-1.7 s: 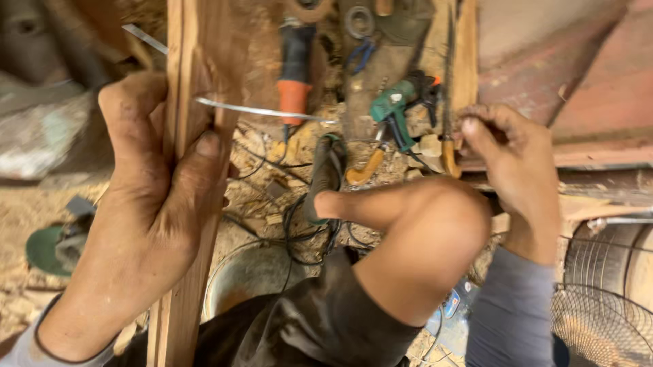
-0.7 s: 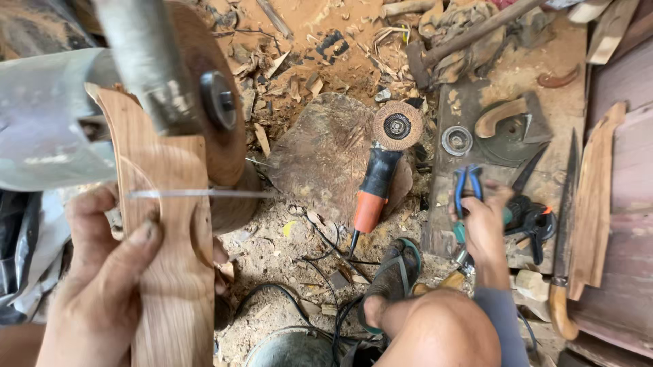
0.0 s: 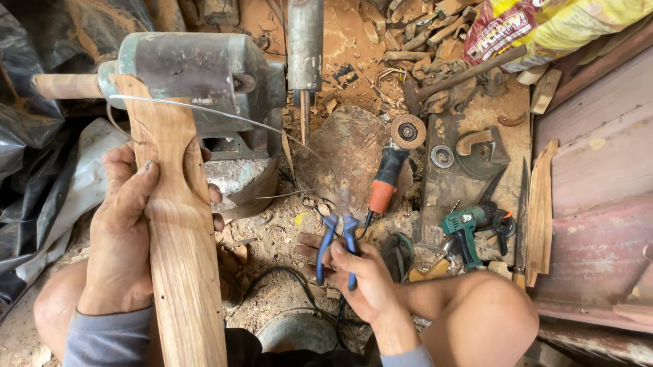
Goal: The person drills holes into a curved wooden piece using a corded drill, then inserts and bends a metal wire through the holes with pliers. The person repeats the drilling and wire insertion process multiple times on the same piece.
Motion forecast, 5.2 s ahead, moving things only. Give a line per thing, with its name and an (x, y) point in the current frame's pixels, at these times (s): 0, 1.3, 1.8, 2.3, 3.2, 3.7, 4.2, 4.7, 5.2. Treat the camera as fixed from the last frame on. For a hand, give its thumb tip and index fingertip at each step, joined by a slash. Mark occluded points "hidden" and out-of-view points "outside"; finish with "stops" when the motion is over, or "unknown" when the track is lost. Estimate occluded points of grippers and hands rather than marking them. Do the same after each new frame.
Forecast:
curved wooden piece: (184, 260) (118, 256) (276, 235) (300, 231) (317, 243) (322, 241) (331, 235) (350, 229) (351, 222)
blue-handled pliers: (340, 236) (319, 258) hidden hidden hidden (273, 296) stops
thin metal wire: (219, 112) (240, 120) (320, 197) (324, 211) (345, 229) (345, 229) (391, 194) (349, 176) (270, 272)
left hand: (155, 166)/(149, 152) (81, 177)/(68, 157) (291, 219)/(282, 186) (313, 242)/(309, 199) (329, 261)/(328, 203) (332, 264)/(322, 202) (338, 271)/(318, 207) (350, 284)/(343, 234) (340, 272)/(345, 234)
right hand: (336, 244)/(324, 244) (318, 270)/(324, 279) (341, 260)/(346, 219) (331, 221)/(329, 204) (352, 243)/(369, 252) (357, 246)/(360, 247) (365, 251)/(368, 244) (383, 254)/(386, 248) (395, 247)/(384, 262)

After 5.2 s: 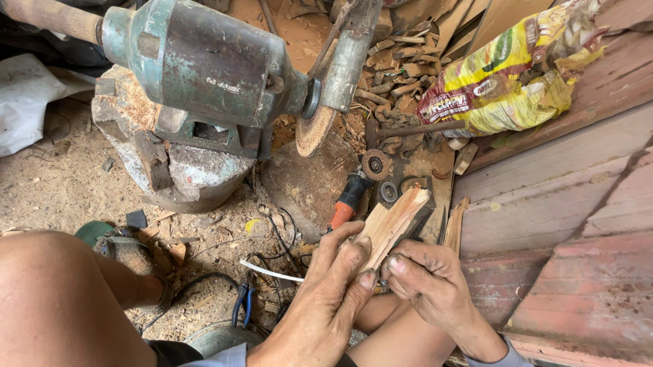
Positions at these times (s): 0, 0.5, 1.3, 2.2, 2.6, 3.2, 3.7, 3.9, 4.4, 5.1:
curved wooden piece: (383, 236) (383, 234) (419, 160) (349, 154) (357, 148) (359, 148) (361, 152) (362, 155) (363, 153) (375, 149)
blue-handled pliers: (244, 299) (244, 299) (244, 299) (245, 292) (275, 279) (355, 244) (352, 243) (351, 244) (351, 248) hidden
thin metal wire: (273, 273) (358, 190) (540, 139) (272, 167) (267, 174) (271, 159) (263, 165) (266, 166) (249, 170) hidden
left hand: (370, 280)/(372, 246) (369, 275)/(372, 245) (443, 165)/(429, 106) (290, 196)/(301, 173) (299, 202)/(308, 173) (316, 205)/(324, 167) (319, 214)/(321, 170) (319, 217)/(321, 171) (318, 220)/(318, 174) (313, 253)/(311, 193)
right hand: (401, 263)/(388, 274) (391, 264)/(393, 254) (350, 267)/(381, 200) (237, 295)/(265, 272) (247, 282)/(245, 284) (356, 263)/(369, 245) (356, 268)/(368, 249) (358, 270)/(367, 248) (357, 263)/(369, 256) (329, 276)/(331, 256)

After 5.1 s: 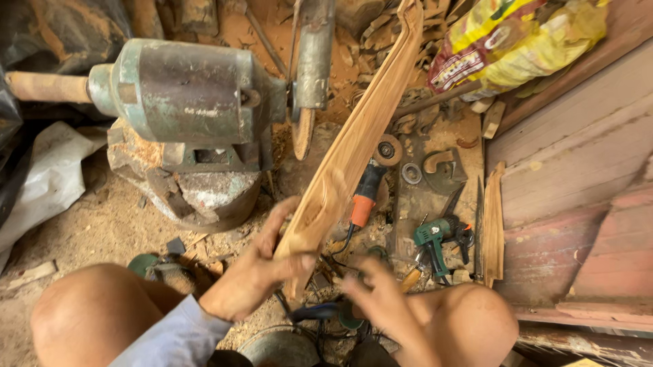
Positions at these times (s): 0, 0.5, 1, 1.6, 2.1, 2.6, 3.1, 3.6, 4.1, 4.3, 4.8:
curved wooden piece: (357, 148) (356, 170) (326, 187) (338, 203) (326, 194) (344, 175) (277, 193) (269, 177) (262, 174) (253, 178) (319, 192)
thin metal wire: hidden hidden hidden hidden hidden hidden hidden hidden hidden (305, 296) (348, 223)
left hand: (309, 268)/(305, 205) (327, 219)/(302, 175) (325, 195)/(331, 159) (328, 189)/(326, 172) (334, 191)/(316, 162) (334, 240)/(338, 189) (280, 225)/(277, 202) (263, 212)/(267, 200) (251, 225)/(262, 208) (253, 225)/(259, 201) (307, 231)/(300, 230)
right hand: (344, 283)/(347, 261) (353, 216)/(357, 182) (342, 231)/(324, 209) (371, 236)/(320, 227) (328, 250)/(312, 224) (335, 202)/(345, 166) (312, 271)/(312, 270) (288, 287)/(291, 286) (285, 257)/(290, 261) (332, 219)/(322, 222) (361, 233)/(356, 233)

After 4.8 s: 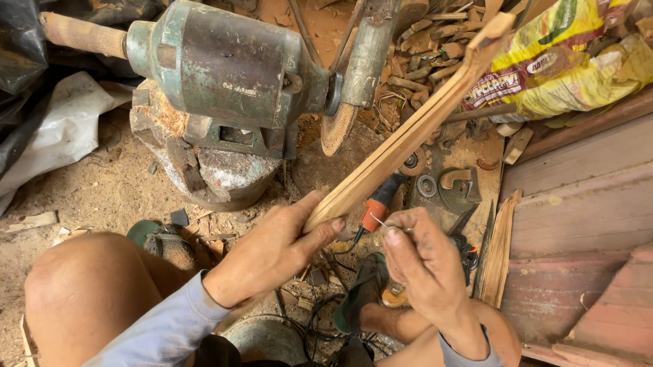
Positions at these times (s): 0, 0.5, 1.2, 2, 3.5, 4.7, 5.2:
curved wooden piece: (357, 183) (372, 196) (373, 202) (385, 191) (389, 219) (396, 223) (389, 219)
thin metal wire: (380, 221) (371, 216) (369, 223) (255, 282) (430, 220) hidden (380, 266)
left hand: (339, 224)/(328, 220) (355, 237)/(340, 227) (349, 245)/(330, 232) (347, 257)/(338, 237) (364, 284)/(376, 235) (367, 290)/(377, 247) (358, 255)/(373, 229)
right hand: (392, 235)/(387, 234) (381, 229)/(380, 222) (375, 236)/(375, 226) (389, 237)/(380, 232) (387, 263)/(402, 276) (387, 261)/(393, 288) (385, 275)/(390, 270)

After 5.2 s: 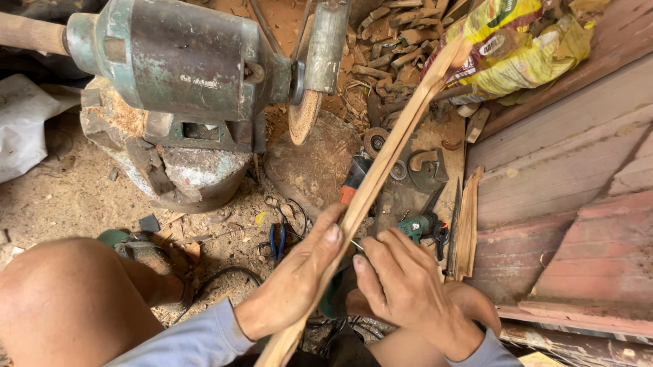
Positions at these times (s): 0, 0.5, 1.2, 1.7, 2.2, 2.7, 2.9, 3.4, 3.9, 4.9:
curved wooden piece: (362, 199) (367, 220) (381, 210) (375, 214) (373, 211) (364, 205) (362, 207) (359, 202) (351, 198) (368, 214)
thin metal wire: (357, 245) (335, 177) (331, 192) (339, 174) (274, 229) (200, 292) (326, 179) (261, 222) (343, 173) (348, 180)
left hand: (336, 235)/(348, 210) (338, 233)/(353, 254) (371, 288)/(371, 239) (366, 290)/(364, 231) (343, 250)/(349, 216) (342, 243)/(345, 218) (340, 243)/(342, 221) (338, 240)/(336, 221) (326, 239)/(336, 221) (345, 245)/(356, 235)
right hand: (363, 252)/(368, 248) (362, 253)/(377, 264) (383, 263)/(387, 276) (382, 263)/(388, 273) (379, 264)/(371, 258) (377, 256)/(379, 278) (371, 259)/(380, 274) (369, 255)/(372, 272) (371, 240)/(371, 236) (415, 208)/(394, 199)

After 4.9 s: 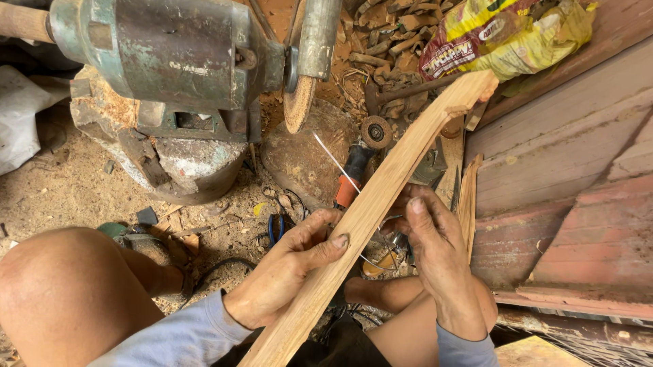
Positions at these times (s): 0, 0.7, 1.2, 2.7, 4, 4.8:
curved wooden piece: (367, 209) (376, 215) (358, 195) (51, 142) (207, 181) (299, 199)
blue-handled pliers: (276, 230) (276, 230) hidden hidden (294, 257) (302, 280)
thin metal wire: (347, 175) (337, 181) (399, 157) (213, 80) (325, 73) (335, 154)
left hand: (344, 241)/(356, 230) (356, 243)/(367, 228) (363, 229)/(362, 196) (71, 135)/(87, 92) (230, 184)/(218, 139) (321, 216)/(317, 186)
right hand: (416, 202)/(395, 193) (377, 274)/(373, 267) (370, 255)/(373, 244) (249, 263)/(242, 251) (316, 265)/(281, 292) (318, 276)/(301, 288)

